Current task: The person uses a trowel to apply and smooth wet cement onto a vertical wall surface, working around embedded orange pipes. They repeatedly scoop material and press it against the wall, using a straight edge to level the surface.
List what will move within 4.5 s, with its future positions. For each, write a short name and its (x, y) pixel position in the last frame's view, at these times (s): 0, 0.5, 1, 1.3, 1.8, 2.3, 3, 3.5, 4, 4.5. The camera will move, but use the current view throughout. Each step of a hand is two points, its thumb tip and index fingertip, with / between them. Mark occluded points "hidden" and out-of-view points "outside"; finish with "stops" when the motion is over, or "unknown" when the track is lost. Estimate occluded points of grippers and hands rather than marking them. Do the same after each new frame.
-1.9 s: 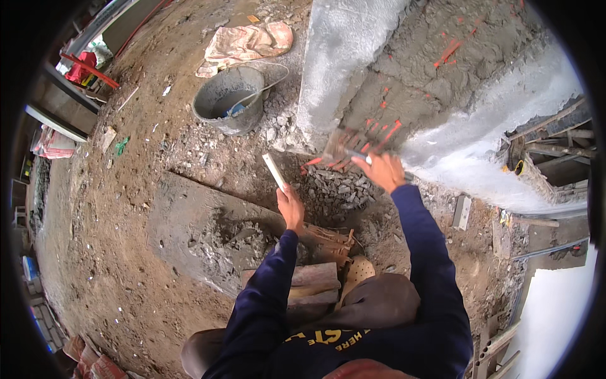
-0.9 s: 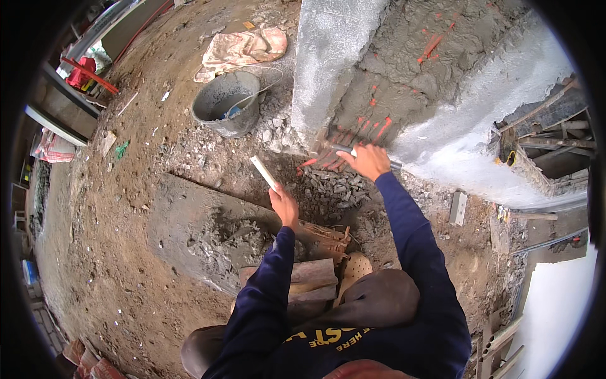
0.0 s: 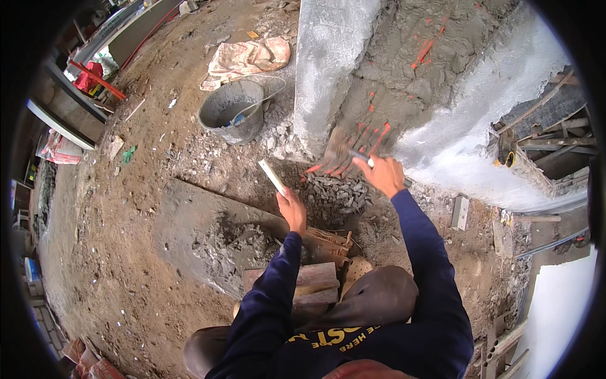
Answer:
short-handled sledge hammer: (347, 152) (345, 171) (414, 199) (387, 173) (394, 205) (385, 166) (380, 166) (375, 184) (382, 188) (393, 199)
white flat straight-edge strip: (274, 178) (273, 178) (276, 174) (266, 181) (282, 184) (282, 184) (307, 189) (287, 189) (293, 189) (295, 193)
left hand: (283, 188)/(292, 196) (283, 189)/(290, 194) (285, 186)/(290, 192) (275, 192)/(278, 198) (288, 197)/(289, 204) (290, 198)/(291, 205) (312, 205)/(304, 210) (292, 205)/(288, 211) (298, 207)/(291, 213) (300, 208)/(293, 213)
right hand: (356, 164)/(371, 161) (356, 182)/(369, 186) (407, 206)/(384, 200) (381, 181)/(364, 192) (389, 203)/(370, 199) (381, 177)/(361, 185) (376, 175)/(357, 182) (372, 196)/(350, 200) (380, 187)/(359, 187) (387, 204)/(368, 193)

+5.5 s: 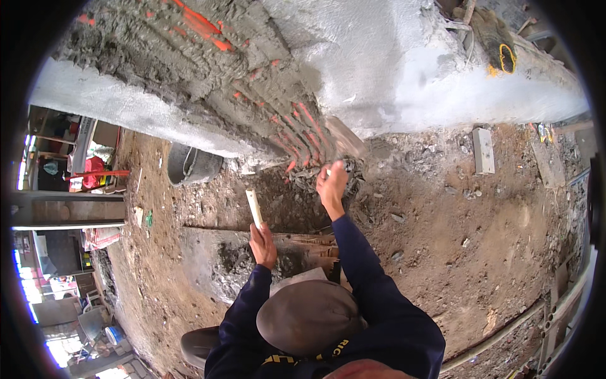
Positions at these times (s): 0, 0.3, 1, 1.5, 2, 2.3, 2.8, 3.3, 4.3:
short-handled sledge hammer: (343, 144) (341, 134) (373, 163) (359, 158) (380, 159) (369, 155) (354, 157) (385, 145) (369, 159)
white flat straight-edge strip: (256, 210) (258, 209) (262, 208) (262, 205) (261, 206) (263, 206) (261, 206) (271, 202) (276, 188)
left hand: (263, 225)/(264, 231) (264, 224)/(266, 229) (268, 223)/(269, 228) (268, 222)/(270, 227) (267, 220)/(267, 227) (269, 221)/(271, 225) (269, 222)/(271, 227) (277, 218)/(276, 224) (280, 205)/(281, 208)
right hand: (344, 158)/(326, 175) (345, 154)/(327, 172) (363, 179)/(335, 178) (346, 154)/(327, 165) (370, 173)/(339, 166) (355, 166)/(329, 171) (350, 180)/(328, 179) (374, 161)/(343, 168) (349, 160)/(333, 163)

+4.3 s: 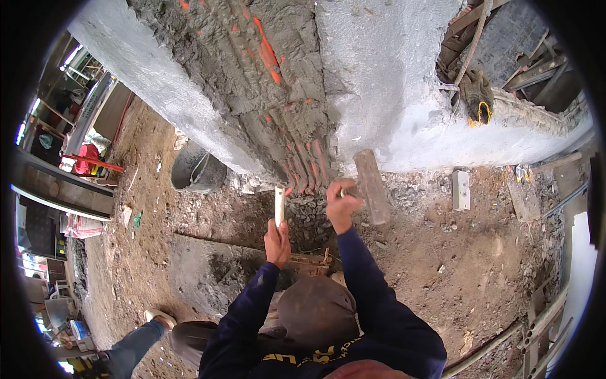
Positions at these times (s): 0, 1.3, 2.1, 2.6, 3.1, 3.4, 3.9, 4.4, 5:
short-handled sledge hammer: (365, 189) (361, 237) (363, 250) (357, 248) (363, 263) (361, 261) (373, 250) (363, 251) (363, 251)
white flat straight-edge strip: (280, 207) (325, 105) (291, 194) (338, 136) (356, 139) (378, 177) (323, 231) (324, 233) (332, 239)
left hand: (283, 222)/(282, 226) (316, 125)/(299, 134) (285, 212)/(278, 218) (319, 149)/(307, 144) (322, 128)/(333, 113) (353, 186)/(354, 161) (327, 245)/(323, 252) (327, 246)/(325, 253) (334, 254)/(330, 258)
right hand: (350, 187)/(334, 190) (362, 246)/(358, 263) (366, 258)/(367, 274) (365, 256)/(370, 267) (369, 275)/(376, 284) (367, 273)/(374, 281) (379, 266)/(386, 272) (349, 195)/(354, 182) (361, 183)/(367, 178)

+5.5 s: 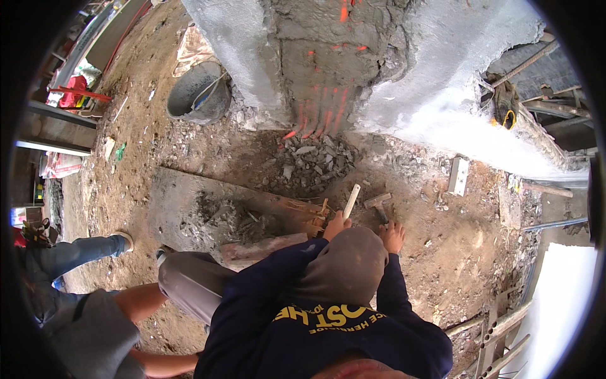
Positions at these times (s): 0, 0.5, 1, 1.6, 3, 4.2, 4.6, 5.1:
white flat straight-edge strip: (350, 202) (356, 190) hidden hidden hidden (363, 237) stops
left hand: (350, 218)/(342, 215) (338, 181)/(334, 176) (333, 124)/(329, 113) (340, 79)/(335, 65) (349, 78)/(346, 64) (301, 261)/(301, 254) (279, 310)/(280, 306) (270, 273)/(270, 261)
right hand: (383, 227)/(391, 223) (373, 208)/(375, 210) (393, 138)/(401, 135) (419, 59)/(435, 61) (421, 53)/(438, 55) (345, 195)/(352, 186) (295, 239)/(298, 228) (349, 199)/(358, 193)

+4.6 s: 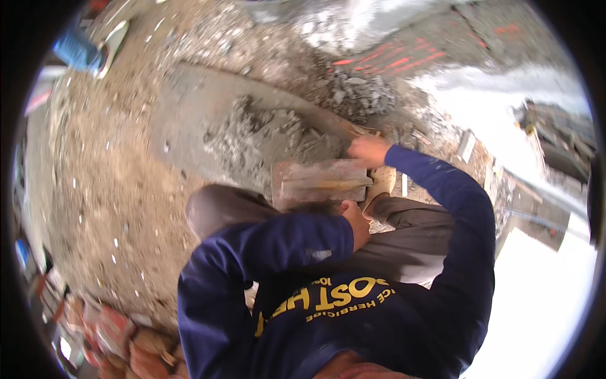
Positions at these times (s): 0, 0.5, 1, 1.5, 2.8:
short-handled sledge hammer: (441, 159) (441, 159) (415, 143) (402, 156) hidden
white flat straight-edge strip: (404, 185) (404, 185) (404, 185) (407, 167) hidden
left hand: (353, 238)/(350, 234) (347, 197)/(346, 185) (342, 193)/(338, 180) (378, 174)/(375, 160) (517, 221)/(495, 228)
right hand: (356, 165)/(356, 155) (416, 137)/(419, 135) (404, 160)/(408, 164) (391, 179)/(397, 180) (521, 296)/(519, 256)

